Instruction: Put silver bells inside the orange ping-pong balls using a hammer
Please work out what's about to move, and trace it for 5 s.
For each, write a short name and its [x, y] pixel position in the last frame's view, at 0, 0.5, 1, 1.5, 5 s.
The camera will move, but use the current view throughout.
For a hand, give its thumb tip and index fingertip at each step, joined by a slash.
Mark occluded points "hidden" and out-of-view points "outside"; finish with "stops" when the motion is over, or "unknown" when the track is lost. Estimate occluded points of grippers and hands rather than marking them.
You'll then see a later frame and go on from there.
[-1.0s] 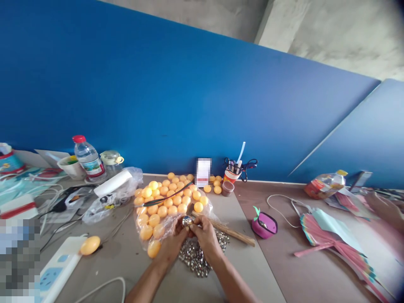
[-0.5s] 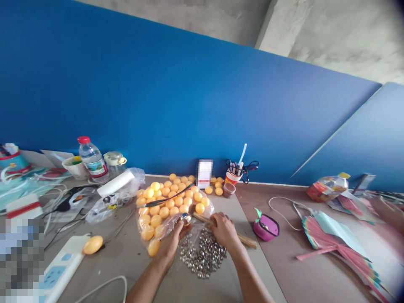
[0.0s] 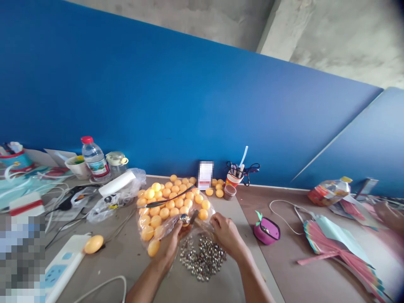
wooden-handled hammer: [213, 234] [224, 240] [217, 235] [217, 233] [229, 234]
right hand: [213, 220]/[210, 223] [209, 229]/[207, 229] [205, 224]/[204, 232] [204, 223]/[202, 231] [194, 229]/[192, 229]

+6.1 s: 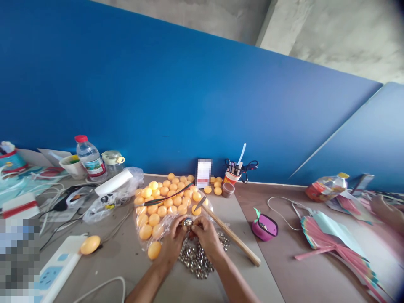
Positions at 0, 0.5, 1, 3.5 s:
wooden-handled hammer: [227, 231] [227, 231] [240, 234] [241, 235]
orange ping-pong ball with silver studs: [187, 223] [185, 221] [184, 219] [180, 219]
left hand: [186, 225]/[188, 217] [183, 221]/[183, 215] [180, 218]/[181, 215] [180, 218]/[179, 214]
right hand: [192, 227]/[195, 228] [202, 217]/[202, 219] [217, 216]/[216, 207] [225, 215]/[221, 210]

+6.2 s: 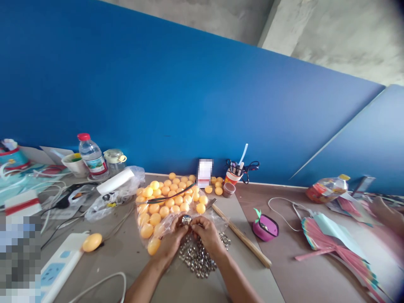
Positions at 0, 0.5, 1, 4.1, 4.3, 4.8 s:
right hand: [191, 226]/[191, 227] [191, 225]/[191, 227] [191, 226]/[193, 227] [195, 225]/[190, 221] [194, 227]/[190, 221] [194, 227]/[188, 219]

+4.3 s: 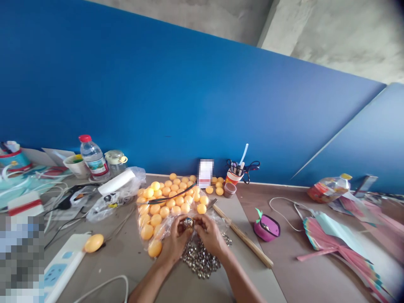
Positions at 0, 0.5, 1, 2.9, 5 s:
right hand: [196, 227]/[191, 221] [196, 227]/[189, 219] [193, 228]/[189, 216] [195, 226]/[190, 215] [205, 244]/[198, 245]

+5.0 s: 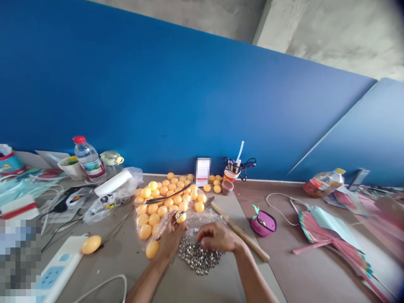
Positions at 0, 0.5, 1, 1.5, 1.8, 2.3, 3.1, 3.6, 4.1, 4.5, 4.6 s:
right hand: [203, 241]/[196, 242] [194, 238]/[186, 238] [198, 225]/[197, 224] [196, 220]/[196, 220] [195, 223]/[195, 221] [194, 222]/[196, 222] [192, 224]/[194, 225] [194, 222]/[195, 221] [192, 226]/[192, 226] stops

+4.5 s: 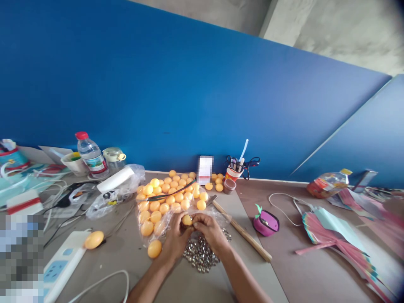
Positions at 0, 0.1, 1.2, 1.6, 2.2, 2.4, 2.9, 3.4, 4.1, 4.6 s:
right hand: [193, 225]/[194, 227] [193, 225]/[194, 227] [193, 226]/[194, 226] [192, 226]/[194, 225] [200, 232]/[197, 233] [200, 244]/[192, 242] [199, 241]/[195, 243] [195, 220]/[195, 222] [195, 226]/[193, 224] [195, 226]/[195, 227]

